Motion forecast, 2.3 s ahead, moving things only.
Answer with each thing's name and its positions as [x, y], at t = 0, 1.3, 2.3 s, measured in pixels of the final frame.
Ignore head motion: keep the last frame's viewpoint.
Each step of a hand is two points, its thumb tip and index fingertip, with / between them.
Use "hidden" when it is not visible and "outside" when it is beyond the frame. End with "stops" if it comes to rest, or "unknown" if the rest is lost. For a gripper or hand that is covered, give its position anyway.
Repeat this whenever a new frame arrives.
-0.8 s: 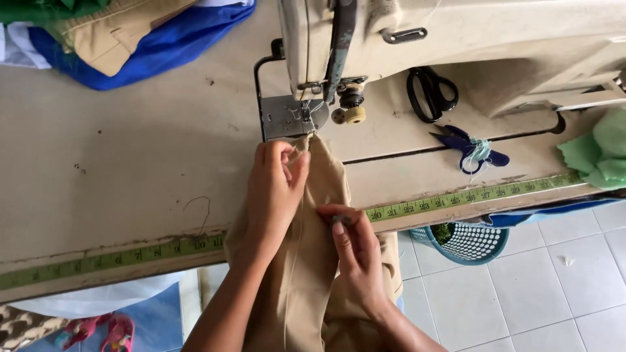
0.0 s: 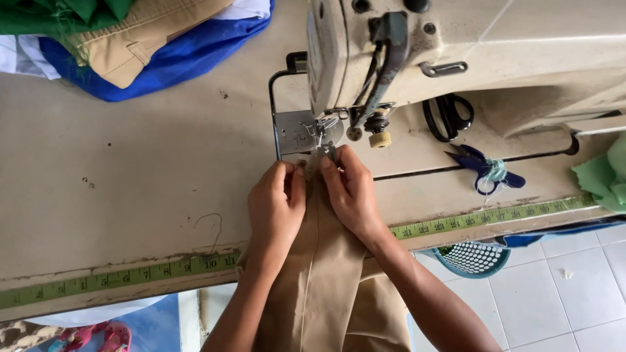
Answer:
small metal razor blade: [327, 152] [321, 166] [305, 178]
left hand: [300, 171]/[298, 179] [280, 170]/[281, 180] [292, 181]/[288, 192]
right hand: [330, 162]/[332, 170] [320, 175]/[328, 179] [307, 184]/[313, 186]

